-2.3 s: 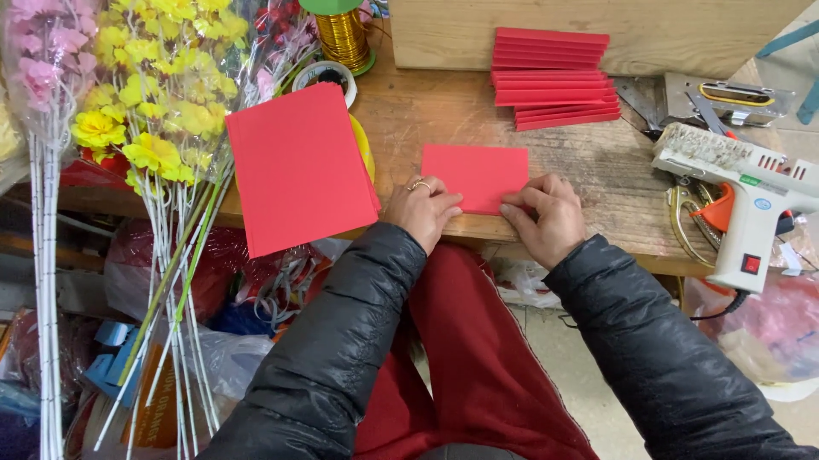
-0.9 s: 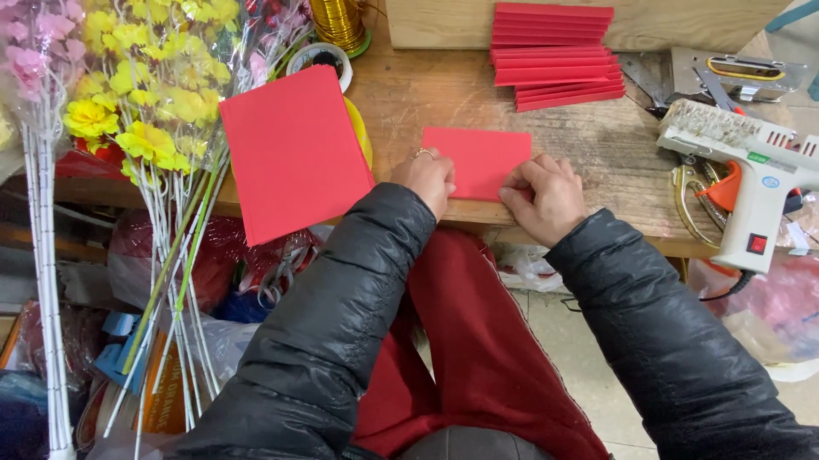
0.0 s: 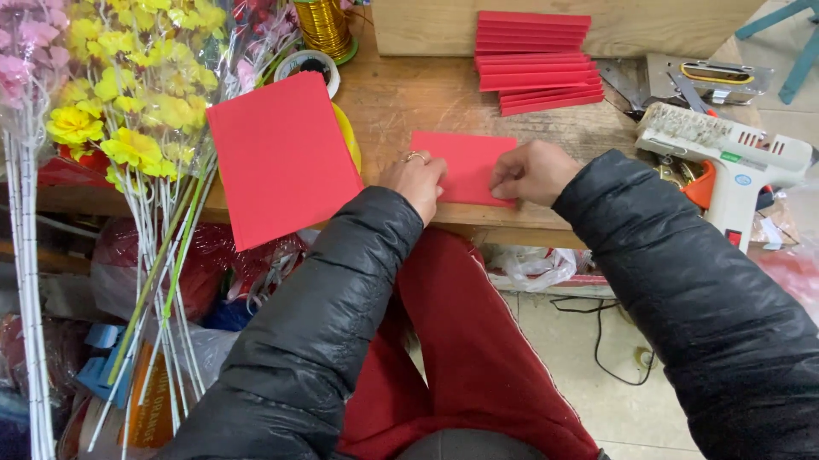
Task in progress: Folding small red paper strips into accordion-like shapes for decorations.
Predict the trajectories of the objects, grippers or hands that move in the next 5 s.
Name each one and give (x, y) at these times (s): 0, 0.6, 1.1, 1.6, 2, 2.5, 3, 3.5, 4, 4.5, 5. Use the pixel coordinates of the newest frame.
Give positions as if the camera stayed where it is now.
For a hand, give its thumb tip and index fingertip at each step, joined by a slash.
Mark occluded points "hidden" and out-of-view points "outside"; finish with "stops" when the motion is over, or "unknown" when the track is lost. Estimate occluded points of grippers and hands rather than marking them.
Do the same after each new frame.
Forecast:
small red paper sheet: (465, 167) (464, 169) (462, 167) (461, 166) (462, 165) (462, 164) (457, 164) (461, 168) (460, 182) (509, 190) (470, 167)
left hand: (444, 189)/(441, 184) (453, 189)/(470, 179) (439, 189)/(465, 179) (425, 185)/(433, 170) (425, 185)/(434, 170) (424, 187)/(433, 173) (499, 221)/(490, 192) (444, 227)/(411, 178) (452, 235)/(409, 197) (485, 253)/(440, 192) (448, 199)/(460, 182)
right hand: (497, 196)/(493, 186) (497, 196)/(493, 189) (496, 202)/(482, 194) (470, 217)/(471, 202) (440, 221)/(441, 191) (456, 216)/(452, 194) (508, 223)/(499, 200) (513, 225)/(501, 201) (512, 246)/(521, 204) (530, 203)/(528, 173) (489, 200)/(483, 177)

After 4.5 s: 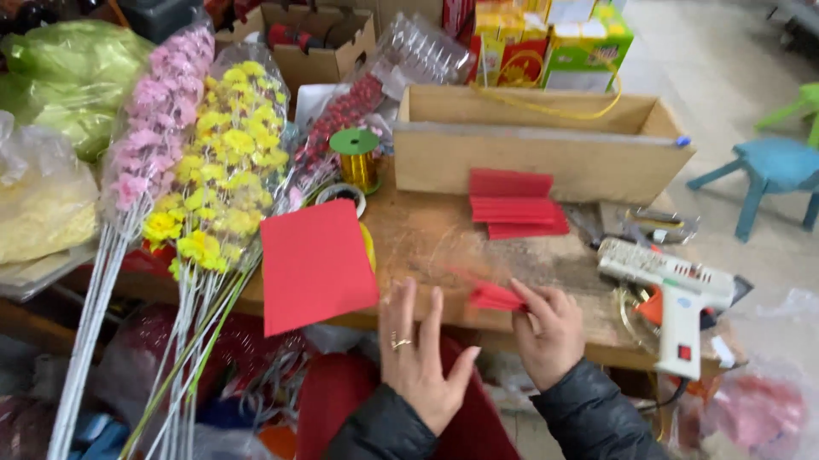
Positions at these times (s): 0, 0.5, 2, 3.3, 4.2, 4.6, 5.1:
small red paper sheet: (496, 296) (466, 277) (460, 289) stops
left hand: (477, 346)/(442, 292) (447, 303)/(458, 289) (453, 312)/(451, 305) (412, 312)/(427, 292) (427, 303)/(430, 293) (424, 305)/(432, 302) (424, 307)/(432, 304)
right hand: (514, 309)/(511, 284) (481, 305)/(476, 286) (487, 307)/(487, 300) (454, 310)/(444, 301) (454, 310)/(445, 304) (484, 303)/(474, 298) (434, 328)/(438, 300)

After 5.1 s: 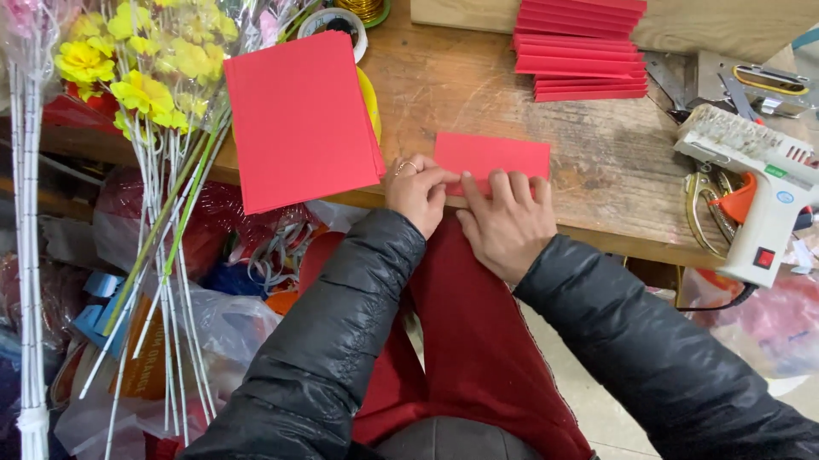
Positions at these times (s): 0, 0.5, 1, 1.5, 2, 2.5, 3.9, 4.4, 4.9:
small red paper sheet: (491, 166) (491, 168) (488, 169) (491, 165) (522, 201) (518, 220) (486, 169) stops
left hand: (445, 186)/(454, 183) (441, 186)/(454, 185) (556, 228)/(530, 179) (460, 236)/(427, 176) (532, 294)/(519, 261) (498, 238)/(506, 168) (464, 187)/(462, 176) stops
right hand: (458, 213)/(465, 179) (491, 217)/(493, 182) (528, 231)/(534, 188) (525, 235)/(538, 183) (530, 243)/(523, 241) (521, 231)/(530, 212) (513, 183)/(516, 174) (516, 184)/(515, 175) (511, 185)/(513, 179)

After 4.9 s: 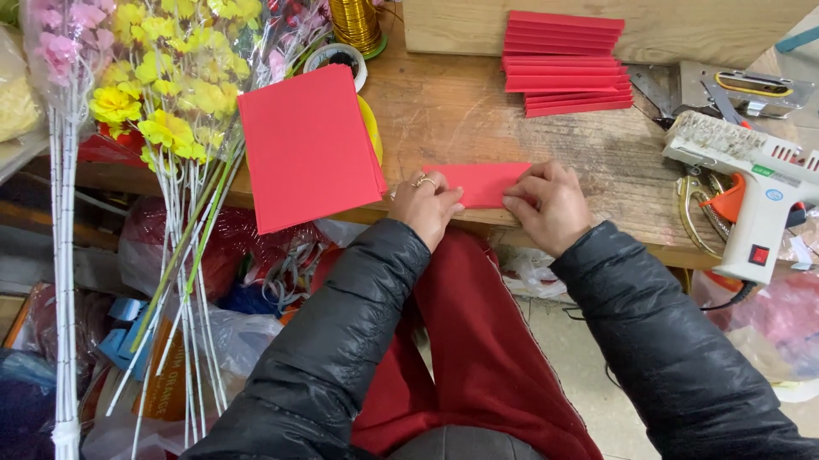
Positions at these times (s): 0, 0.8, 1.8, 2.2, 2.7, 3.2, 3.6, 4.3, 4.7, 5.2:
small red paper sheet: (480, 185) (478, 186) (533, 228) (504, 198) (492, 191) (495, 186) (500, 185) stops
left hand: (464, 209)/(461, 197) (476, 212)/(469, 192) (503, 260)/(487, 251) (505, 227)/(493, 158) (485, 209)/(488, 201) (482, 197)/(482, 185) (482, 195)/(483, 185) (486, 196)/(486, 187) stops
right hand: (507, 199)/(508, 194) (536, 224)/(534, 199) (506, 243)/(503, 251) (533, 203)/(530, 183) (516, 215)/(514, 195) (517, 197)/(522, 184) (523, 190)/(528, 181) (560, 194)/(548, 181) (551, 194)/(545, 183) (539, 208)/(519, 194)

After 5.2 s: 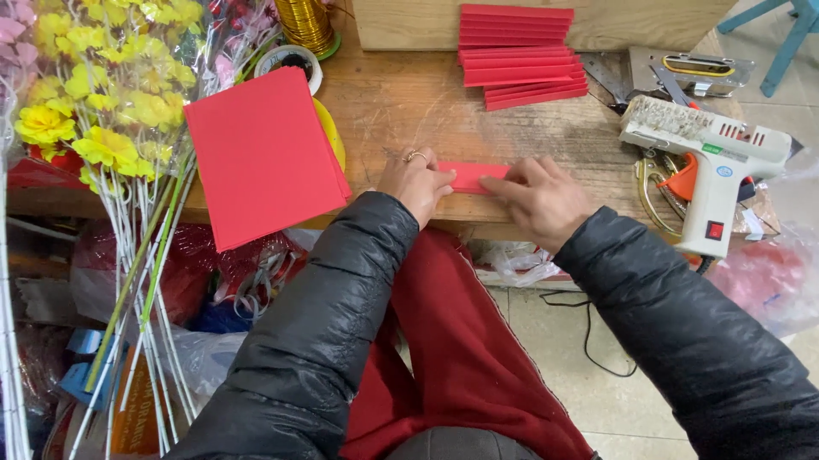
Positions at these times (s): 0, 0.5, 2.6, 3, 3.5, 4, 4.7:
small red paper sheet: (473, 178) (473, 177) hidden (494, 219) (491, 209) (472, 186) (465, 184)
right hand: (508, 197)/(487, 184) (477, 214)/(468, 184) unknown

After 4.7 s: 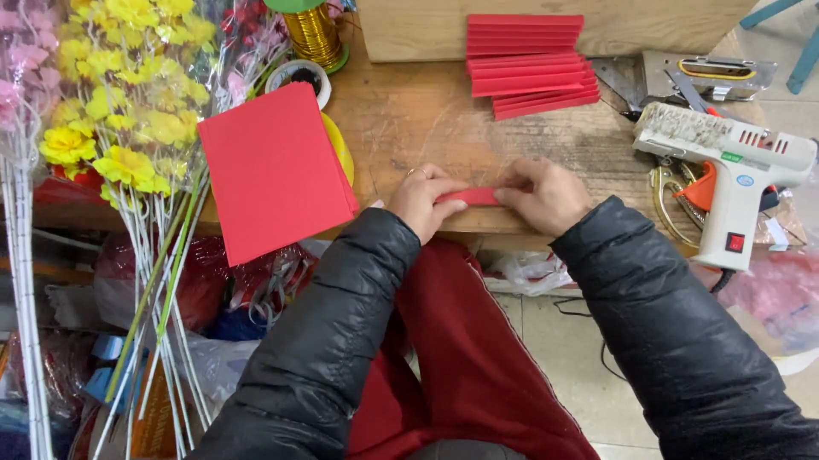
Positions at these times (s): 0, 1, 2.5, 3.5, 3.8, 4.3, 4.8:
left hand: (464, 203)/(466, 188) (464, 202)/(465, 191) (469, 210)/(461, 192) (480, 247)/(457, 192) (495, 252)/(457, 192) (535, 278)/(506, 196) (475, 270)/(423, 212)
right hand: (493, 198)/(500, 186) (498, 196)/(501, 186) (506, 222)/(498, 197) (477, 236)/(468, 198) (503, 231)/(496, 192) (523, 224)/(517, 188) (522, 218)/(519, 186)

